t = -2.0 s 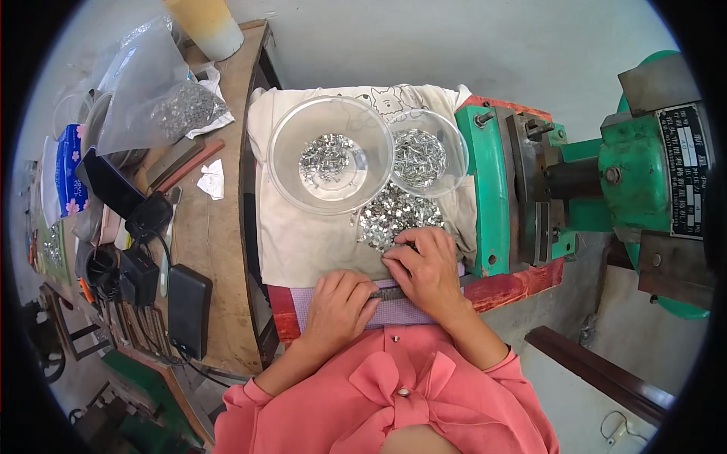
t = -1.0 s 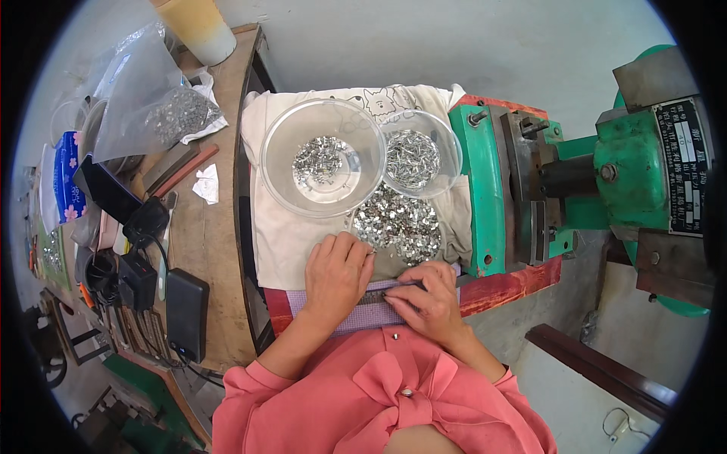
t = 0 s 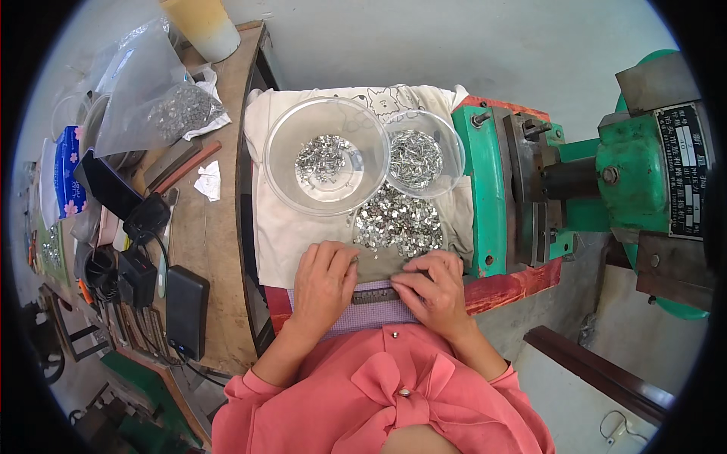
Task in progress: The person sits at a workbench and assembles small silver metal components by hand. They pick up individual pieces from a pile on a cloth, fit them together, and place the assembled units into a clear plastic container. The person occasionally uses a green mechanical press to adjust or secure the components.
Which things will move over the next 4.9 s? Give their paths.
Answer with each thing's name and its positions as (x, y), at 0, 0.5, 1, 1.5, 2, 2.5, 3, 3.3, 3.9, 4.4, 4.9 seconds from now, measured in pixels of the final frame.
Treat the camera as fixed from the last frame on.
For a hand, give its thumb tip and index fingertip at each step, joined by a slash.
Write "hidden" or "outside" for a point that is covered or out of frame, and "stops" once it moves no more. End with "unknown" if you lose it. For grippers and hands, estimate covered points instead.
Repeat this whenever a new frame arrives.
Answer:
left hand: (350, 267)/(353, 255) (355, 266)/(352, 258) (356, 261)/(354, 255) (362, 302)/(360, 296) (367, 302)/(365, 296) stops
right hand: (398, 286)/(400, 279) (379, 262)/(382, 257) (396, 299)/(400, 293) (390, 265)/(393, 258) (382, 256)/(384, 249) (405, 297)/(408, 289) (395, 300)/(396, 293) (387, 301)/(388, 294) (381, 254)/(375, 248) stops

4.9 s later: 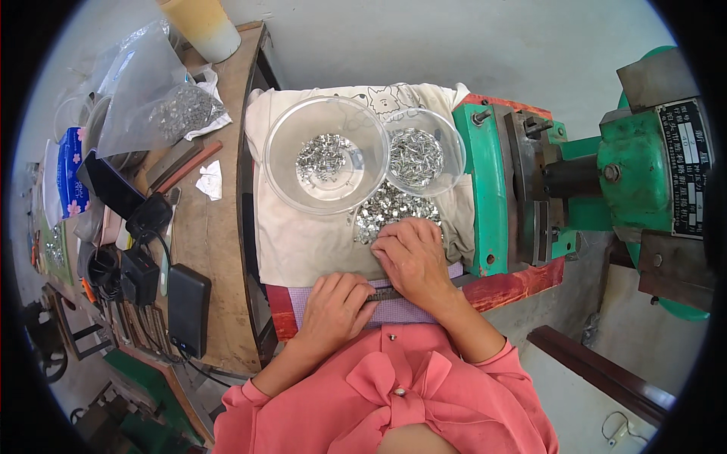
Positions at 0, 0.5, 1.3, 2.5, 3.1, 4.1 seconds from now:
left hand: (371, 303)/(370, 293) (383, 300)/(381, 294) (380, 299)/(377, 292) (386, 297)/(383, 291) (386, 305)/(383, 288) (392, 301)/(392, 287)
right hand: (378, 252)/(381, 246) (404, 299)/(404, 292) (402, 294)/(403, 286) (395, 261)/(396, 255) (399, 266)/(402, 261) (405, 299)/(406, 291)

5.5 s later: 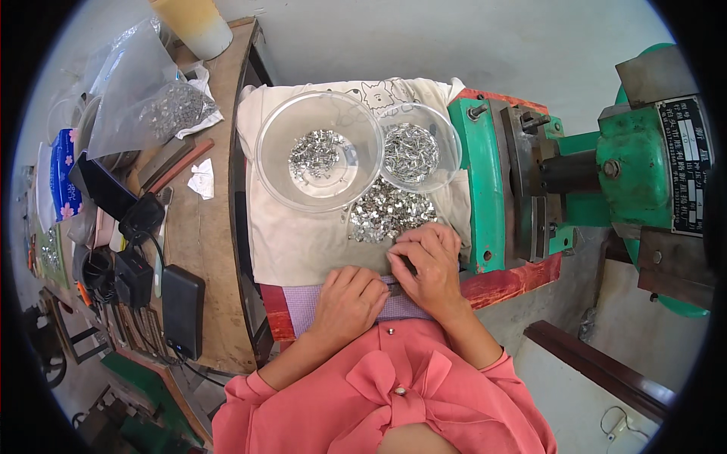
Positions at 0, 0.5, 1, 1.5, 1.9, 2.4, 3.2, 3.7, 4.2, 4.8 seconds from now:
metal link watch band: (393, 289) (388, 291) (388, 291) (392, 292) (395, 290) (396, 289) (388, 291) (366, 293) (376, 291) (377, 291)
left hand: (384, 295)/(380, 290) (380, 297)/(378, 289) (376, 297)/(375, 287) (385, 301)/(383, 292) (390, 299)/(386, 292) (389, 296)/(385, 291) (381, 301)/(379, 284) (344, 306)/(339, 288) (348, 300)/(348, 296) (359, 301)/(358, 295)
right hand: (393, 259)/(396, 252) (400, 286)/(401, 277) (387, 245)/(389, 238) (387, 249)/(389, 241) (388, 256)/(388, 247) (400, 268)/(405, 261) (402, 295)/(402, 288) stops

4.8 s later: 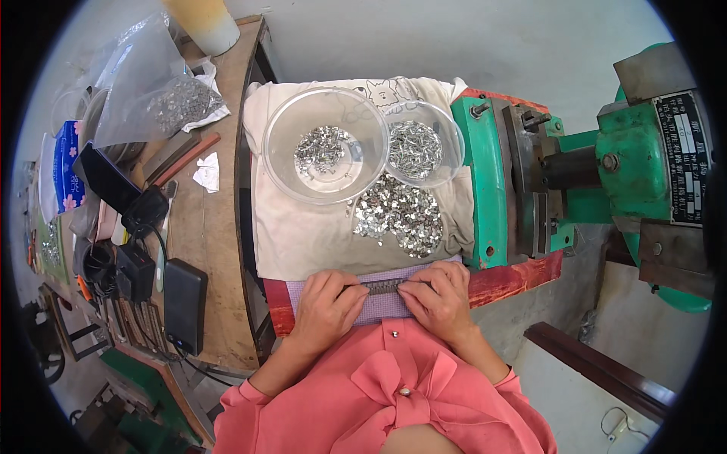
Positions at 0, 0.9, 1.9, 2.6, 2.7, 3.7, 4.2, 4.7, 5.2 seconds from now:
metal link watch band: (381, 287) (376, 286) (369, 289) (373, 273) (372, 271) (366, 273) (364, 272) stops
purple textured mat: (378, 304) (378, 304) (371, 306) (371, 299) (370, 299) (363, 301) stops
left hand: (362, 297)/(362, 291) (350, 301)/(349, 290) (340, 302)/(335, 283) (338, 286)/(339, 272) stops
right hand: (403, 293)/(405, 287) (404, 295)/(404, 290) (406, 293)/(406, 286) (408, 282)/(410, 271) (408, 282)/(410, 270) (392, 286)/(396, 277) (388, 282)/(390, 275) (388, 281)/(391, 275) (372, 285)/(367, 276)

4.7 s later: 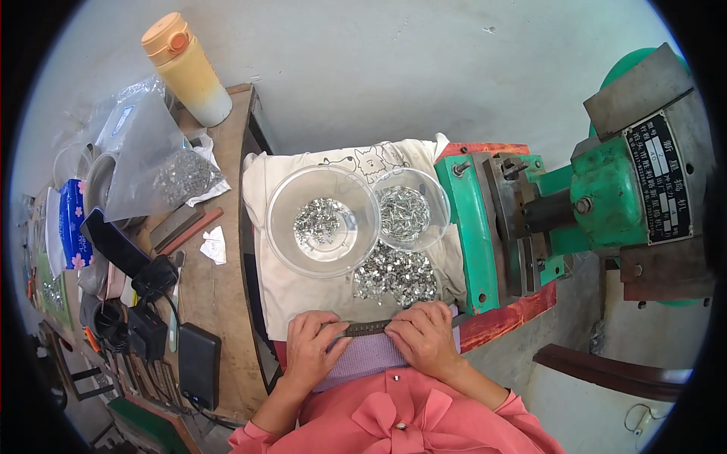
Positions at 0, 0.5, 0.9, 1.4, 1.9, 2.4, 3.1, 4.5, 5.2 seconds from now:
left hand: (348, 341)/(344, 327) (349, 341)/(344, 326) (348, 340)/(346, 326) (349, 341)/(346, 325) (348, 340)/(345, 325) (344, 341)/(340, 328) (349, 340)/(353, 333) (333, 319)/(331, 314) (338, 316)/(337, 310)
right hand: (390, 334)/(392, 329) (376, 339)/(370, 331) (378, 339)/(369, 331) (375, 338)/(368, 332) (397, 337)/(403, 320) (401, 333)/(404, 318) (399, 333)/(404, 320) (388, 335)/(389, 329) (370, 331)/(369, 326)

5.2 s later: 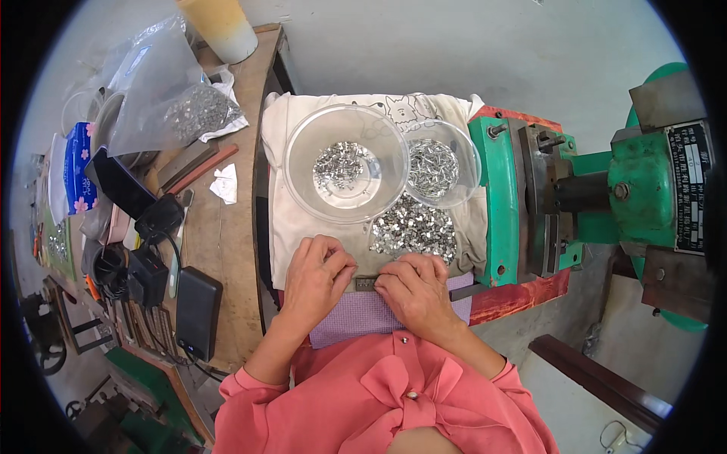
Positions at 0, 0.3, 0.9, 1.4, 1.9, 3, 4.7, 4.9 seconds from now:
metal link watch band: (367, 284) (385, 284) (395, 284) (389, 285) stops
pinch of small silver pins: hidden hidden hidden hidden hidden (417, 160) (450, 169) (453, 165)
left hand: (349, 270)/(349, 264) (362, 286)/(360, 280) (369, 289)/(366, 283) (365, 295)/(367, 279) (364, 295)/(364, 273) (362, 301)/(365, 286) (444, 173)/(437, 167) (448, 172)/(442, 170)
right hand: (381, 290)/(381, 284) (405, 275)/(407, 269) (433, 260)/(436, 252) (453, 212)/(455, 200) (427, 170)/(426, 165) (422, 165)/(422, 162) (453, 171)/(440, 159) (454, 169)/(441, 159)

